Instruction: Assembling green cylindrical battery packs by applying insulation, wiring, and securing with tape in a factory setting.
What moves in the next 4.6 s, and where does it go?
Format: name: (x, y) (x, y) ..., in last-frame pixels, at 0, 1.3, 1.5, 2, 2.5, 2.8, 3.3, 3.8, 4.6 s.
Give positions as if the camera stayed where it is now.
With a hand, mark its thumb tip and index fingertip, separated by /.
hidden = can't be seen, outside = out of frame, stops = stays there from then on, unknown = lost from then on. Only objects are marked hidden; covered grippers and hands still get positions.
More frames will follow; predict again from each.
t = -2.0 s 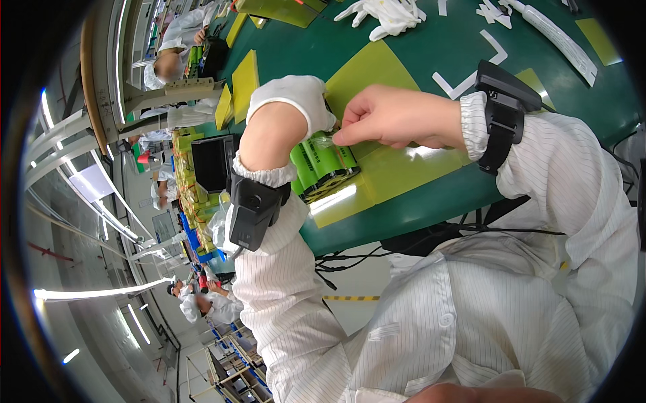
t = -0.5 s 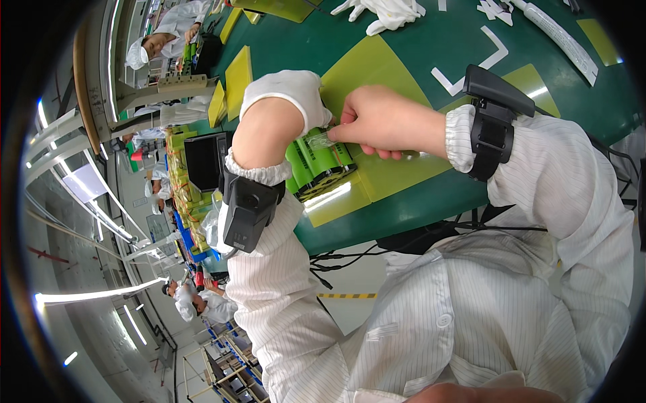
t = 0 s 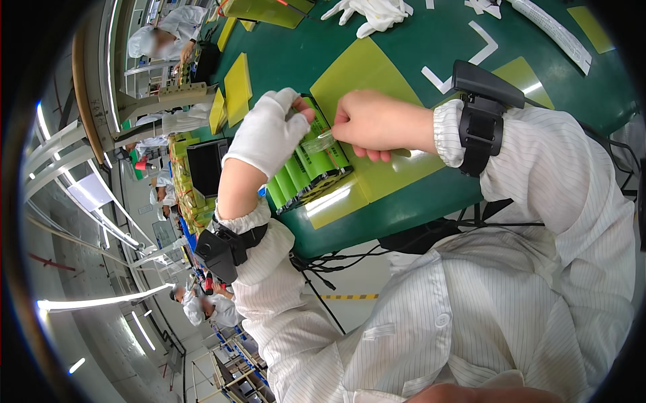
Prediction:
small piece of clear tape: (319, 143) (326, 132) (324, 131) (327, 127) (321, 137) (324, 136) (326, 138) (319, 143) (317, 142)
left hand: (317, 121)/(301, 107) (317, 132)/(314, 125) (312, 134)/(309, 128) (317, 141)/(310, 126) (304, 138)/(288, 100) (309, 140)/(300, 104) (322, 124)/(309, 116) (314, 129)/(304, 118) (316, 126)/(310, 120)
right hand: (339, 135)/(349, 139) (338, 121)/(340, 130) (348, 85)/(342, 79) (341, 127)/(352, 130) (345, 131)/(357, 135) (346, 130)/(356, 134) (347, 134)/(358, 138) (332, 137)/(357, 134) (333, 140)/(346, 124)

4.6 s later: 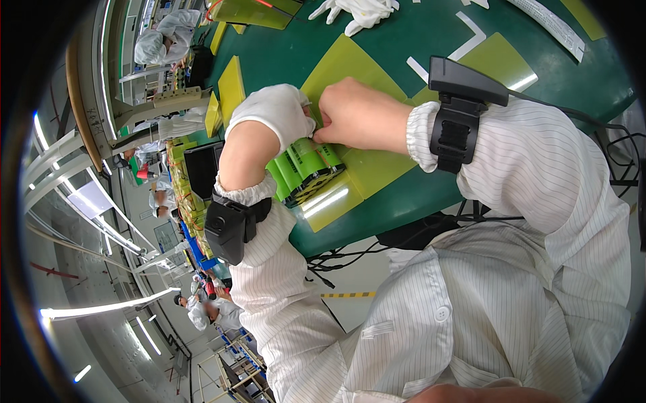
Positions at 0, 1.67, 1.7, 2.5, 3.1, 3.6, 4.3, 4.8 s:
green cylindrical-cell battery pack: (300, 154) (300, 154) (300, 154) (300, 154) (300, 154) (287, 158) (299, 144) (298, 145)
left hand: (306, 127)/(301, 122) (300, 111)/(296, 108) (301, 112)/(297, 108) (299, 111)/(292, 108) (294, 113)/(289, 111) (292, 116)/(288, 111) (246, 157)/(270, 144) (264, 155)/(273, 146)
right hand: (324, 140)/(337, 124) (313, 157)/(336, 160) (313, 157)/(335, 161) (312, 162)/(342, 165) (323, 157)/(341, 162) (311, 166)/(322, 175) (298, 119)/(329, 107) (293, 133)/(314, 112)

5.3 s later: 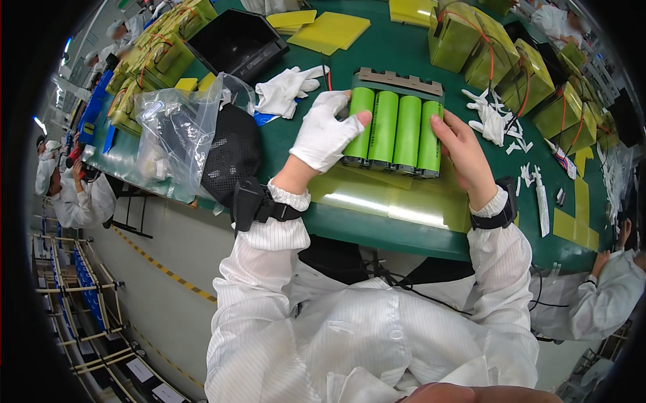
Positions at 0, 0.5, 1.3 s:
green cylindrical-cell battery pack: (395, 125) (419, 125) (434, 132)
left hand: (368, 114)/(356, 97) (386, 135)/(369, 85) (392, 165)/(369, 85)
right hand: (431, 116)/(424, 111) (457, 119)/(463, 91) (444, 175)/(460, 114)

